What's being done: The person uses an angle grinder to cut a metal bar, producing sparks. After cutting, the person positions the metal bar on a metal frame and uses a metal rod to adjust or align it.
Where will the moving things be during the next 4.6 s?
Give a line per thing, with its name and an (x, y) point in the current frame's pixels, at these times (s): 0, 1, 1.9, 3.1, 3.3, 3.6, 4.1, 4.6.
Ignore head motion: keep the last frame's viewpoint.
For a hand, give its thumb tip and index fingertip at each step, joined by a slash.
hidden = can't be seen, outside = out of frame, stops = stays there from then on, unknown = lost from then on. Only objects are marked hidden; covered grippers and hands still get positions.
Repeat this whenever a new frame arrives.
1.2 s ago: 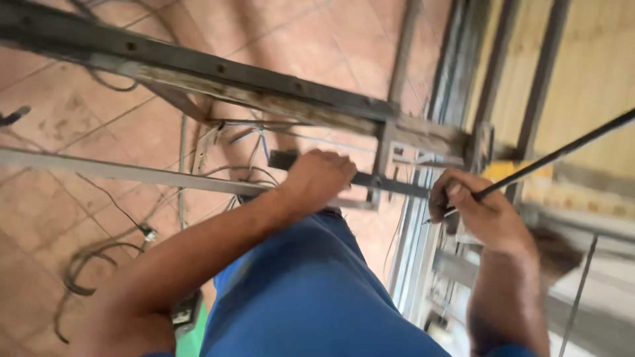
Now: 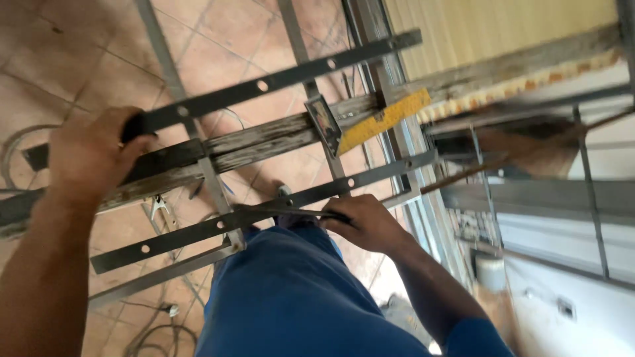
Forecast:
long thin metal rod: (437, 185) (416, 184) (405, 191) (252, 317) (425, 213) (459, 183) (466, 181) (467, 179)
flat steel bar with holes: (273, 208) (267, 208) (216, 31) (217, 26) (217, 26) (217, 26) (217, 26) hidden
flat steel bar with holes: (233, 95) (240, 85) (240, 85) (240, 85) (240, 85) (240, 85) (267, 91) (268, 49)
flat steel bar with holes: (109, 177) (109, 177) (109, 177) (134, 238) (246, 214) (285, 191) (302, 186) (291, 192)
left hand: (154, 138)/(138, 114) (286, 206)/(290, 188) (223, 49)/(213, 11) (180, 233)/(181, 205) (274, 214)/(276, 189) (305, 193)/(304, 173) (261, 109)/(257, 81) (281, 207)/(279, 180)
right hand: (321, 224)/(323, 221) (311, 237)/(308, 231) (321, 229)/(318, 226) (229, 324)/(230, 312) (294, 292)/(292, 282) (369, 242)/(364, 234) (385, 216)/(381, 203) (365, 188)/(360, 165)

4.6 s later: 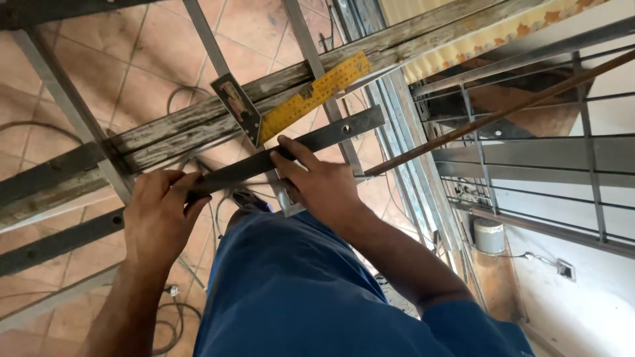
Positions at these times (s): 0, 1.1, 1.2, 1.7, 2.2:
long thin metal rod: (397, 161) (397, 162) (383, 168) (301, 151) (305, 140)
flat steel bar with holes: (193, 190) (201, 188) (202, 185) (174, 200) (122, 222)
left hand: (203, 203)/(193, 174) (213, 196)/(203, 170) (215, 193)/(201, 169) (118, 241)/(105, 232) (7, 290)/outside
right hand: (280, 179)/(269, 154) (284, 163)/(279, 142) (288, 162)/(279, 141) (290, 162)/(287, 133) (309, 159)/(305, 143)

